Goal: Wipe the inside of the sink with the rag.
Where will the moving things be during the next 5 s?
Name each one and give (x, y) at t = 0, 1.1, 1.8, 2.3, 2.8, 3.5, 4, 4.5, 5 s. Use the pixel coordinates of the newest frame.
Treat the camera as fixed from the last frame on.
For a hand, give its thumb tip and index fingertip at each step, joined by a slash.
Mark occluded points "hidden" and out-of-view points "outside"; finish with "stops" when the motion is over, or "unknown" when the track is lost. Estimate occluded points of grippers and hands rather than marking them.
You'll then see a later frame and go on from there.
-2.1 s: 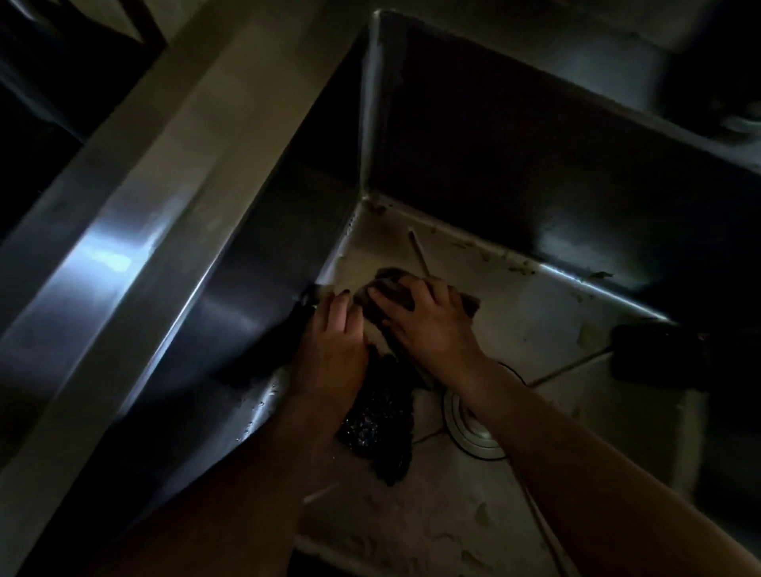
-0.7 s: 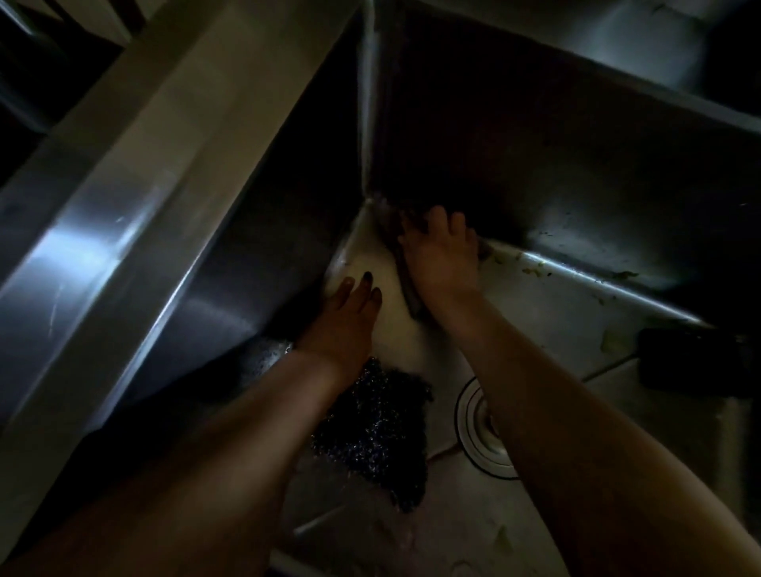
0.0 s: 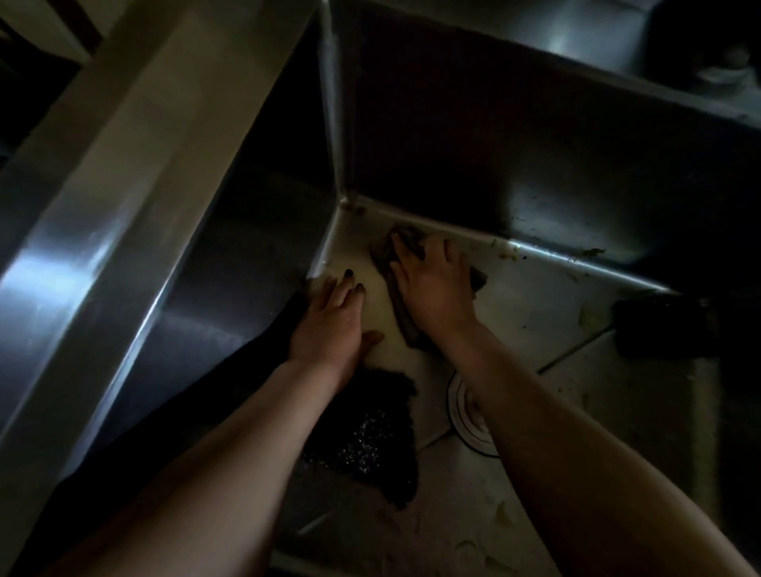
gray-brown rag: (416, 276) (501, 310) (516, 283) (530, 351) (573, 309) (558, 310) (545, 348) (560, 366) (677, 436)
left hand: (378, 324)/(360, 280) (406, 300)/(384, 255) (405, 299)/(384, 253) (500, 307)/(499, 260) (500, 313)/(499, 270) (500, 312)/(497, 271) (501, 312)/(499, 272) (498, 313)/(496, 271) (577, 329)/(569, 296)
right hand: (398, 266)/(404, 237) (494, 297)/(513, 274) (510, 276)/(526, 251) (520, 337)/(540, 310) (569, 293)/(594, 273) (552, 303)/(575, 280) (517, 350)/(533, 316) (556, 348)/(575, 335) (709, 407)/(713, 397)

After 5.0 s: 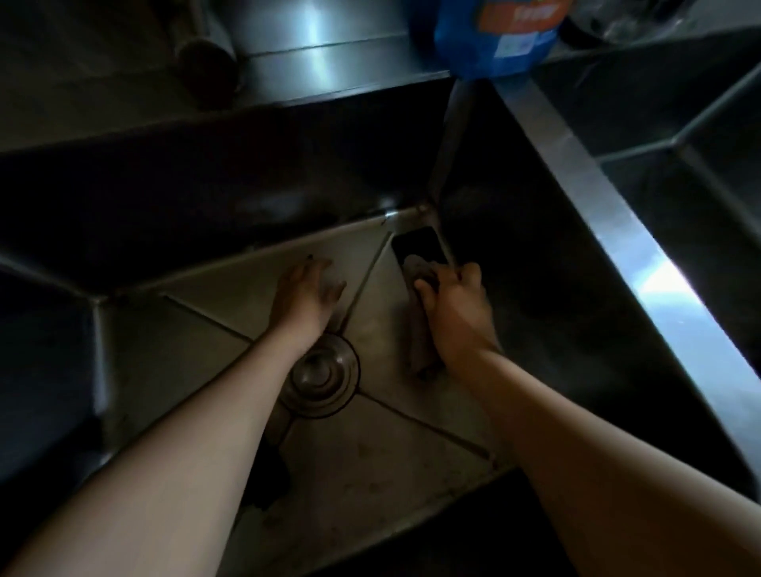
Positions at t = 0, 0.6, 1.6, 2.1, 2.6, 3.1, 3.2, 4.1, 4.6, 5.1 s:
gray-brown rag: (423, 309) (463, 292) (445, 322) (398, 325) (402, 325) (375, 324) (369, 293) (372, 276) (415, 275) (345, 262)
black rectangular scouring pad: (419, 251) (421, 258) (333, 272) (270, 305) (259, 302) stops
left hand: (338, 279)/(326, 258) (421, 264)/(394, 243) (321, 267)/(310, 261) (256, 302)/(240, 296) (326, 310)/(320, 286) (328, 315)/(323, 287) (327, 317)/(322, 289) (336, 306)/(326, 273) stops
right hand: (420, 279)/(432, 269) (467, 265)/(475, 255) (452, 291)/(465, 285) (400, 300)/(412, 290) (396, 301)/(405, 285) (348, 321)/(349, 291) (348, 293)/(352, 264) (354, 272)/(356, 248) (404, 269)/(419, 255) (334, 264)/(324, 239)

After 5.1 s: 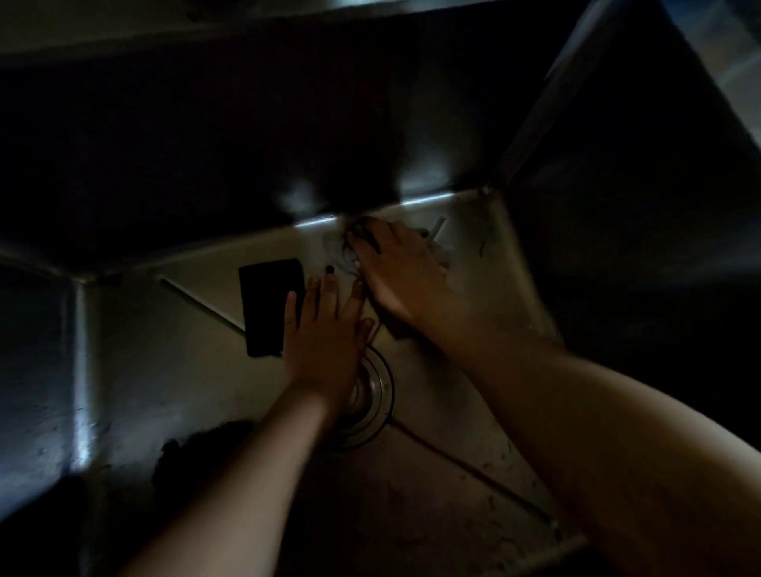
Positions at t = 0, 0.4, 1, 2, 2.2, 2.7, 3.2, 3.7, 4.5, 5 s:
gray-brown rag: (380, 256) (442, 241) (411, 264) (455, 240) (455, 303) (441, 229) (495, 350) (441, 316) (440, 324) (432, 385)
right hand: (366, 258)/(356, 224) (436, 237)/(440, 216) (401, 265)/(400, 232) (445, 244)/(466, 218) (434, 302)/(453, 274) (432, 216)/(445, 187) (474, 360)/(507, 336) (420, 316)/(437, 292) (410, 328)/(434, 299) (397, 386)/(427, 362)

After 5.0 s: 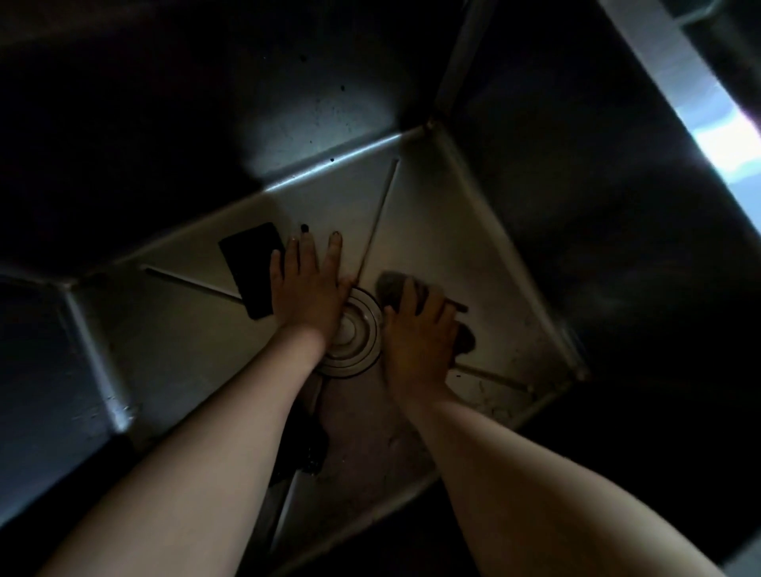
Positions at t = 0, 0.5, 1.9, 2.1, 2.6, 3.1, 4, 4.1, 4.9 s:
gray-brown rag: (416, 309) (421, 279) (479, 335) (477, 341) (478, 370) (489, 370) (465, 367) (485, 349) (503, 343)
left hand: (348, 270)/(330, 227) (340, 277)/(321, 238) (409, 320)/(402, 265) (401, 315)/(401, 264) (402, 315)/(426, 283) (438, 320)/(464, 294) stops
right hand: (386, 317)/(408, 291) (413, 264)/(432, 247) (505, 308)/(518, 307) (508, 316)/(520, 321) (501, 356)/(521, 374) (479, 355)/(522, 355) (451, 351)/(481, 341) (477, 333)/(503, 323) (508, 331)/(528, 325)

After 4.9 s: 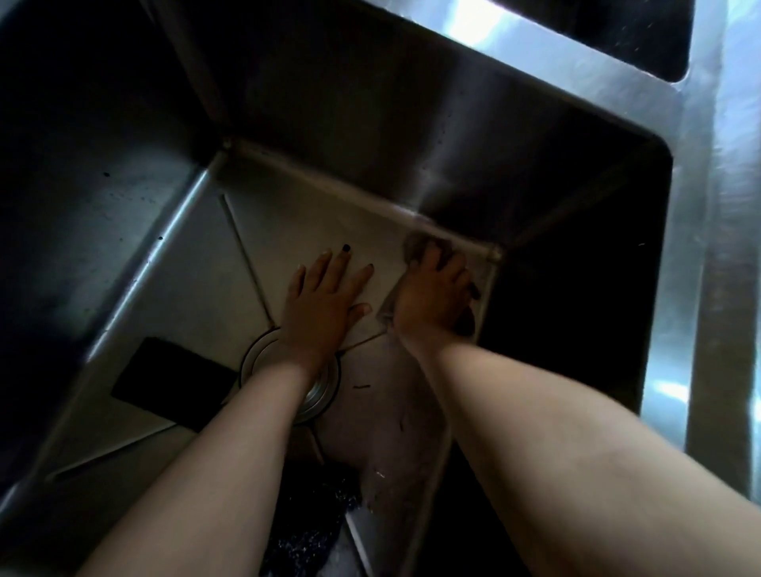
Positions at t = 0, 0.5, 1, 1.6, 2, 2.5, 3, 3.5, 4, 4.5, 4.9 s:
gray-brown rag: (426, 276) (422, 308) (362, 391) (383, 367) (372, 431) (401, 404) (386, 382) (367, 439) (337, 425) (345, 443) (371, 469)
left hand: (365, 302)/(366, 259) (365, 302)/(366, 261) (303, 381)/(304, 342) (322, 389)/(320, 344) (323, 390)/(320, 342) (322, 390)/(316, 341) (324, 390)/(318, 342) (323, 392)/(319, 343) (273, 422)/(255, 376) (204, 516)/(120, 460) outside
right hand: (422, 265)/(433, 248) (427, 298)/(442, 283) (365, 386)/(380, 357) (374, 353)/(396, 328) (360, 433)/(386, 405) (392, 397)/(417, 374) (382, 364)/(405, 339) (370, 423)/(391, 403) (338, 385)/(364, 358) (326, 399)/(339, 349) (329, 418)/(324, 360)

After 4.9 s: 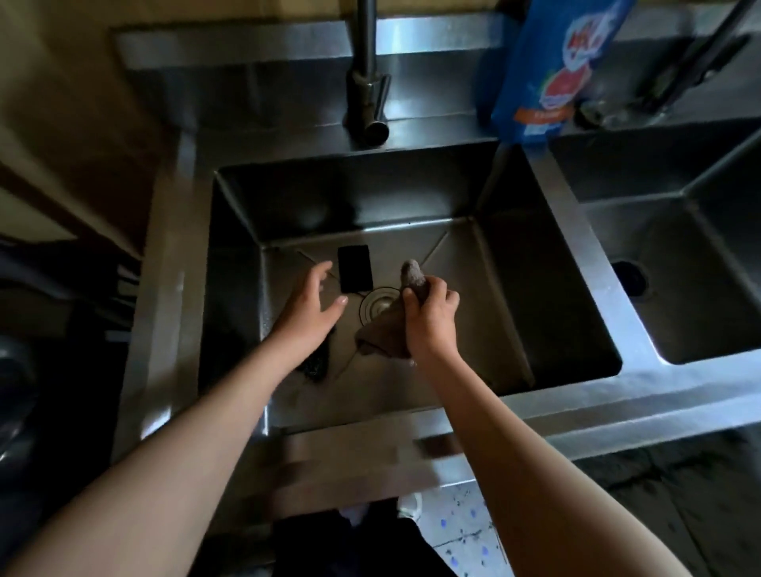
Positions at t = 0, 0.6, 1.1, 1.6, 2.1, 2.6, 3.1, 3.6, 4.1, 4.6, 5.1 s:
gray-brown rag: (395, 321) (367, 324) (355, 327) (383, 328) (394, 319) (355, 345) (326, 402) (305, 399) (325, 398) (296, 368) (295, 387)
dark steel wool scrubber: (313, 357) (313, 357) (313, 357) (310, 329) (340, 290) (335, 300) stops
left hand: (343, 297)/(329, 262) (295, 310)/(281, 297) (298, 324)/(272, 319) (321, 334)/(292, 327) (343, 309)/(323, 293) (275, 305)/(267, 293) (215, 413)/(186, 381) (214, 407)/(183, 378) stops
right hand: (408, 288)/(420, 283) (359, 292)/(368, 281) (342, 306)/(347, 291) (372, 309)/(371, 293) (385, 298)/(385, 284) (339, 332)/(336, 314) (325, 405)/(302, 395) (311, 418)/(277, 415) (316, 407)/(305, 399) (285, 372)/(286, 358) (284, 407)/(285, 392)

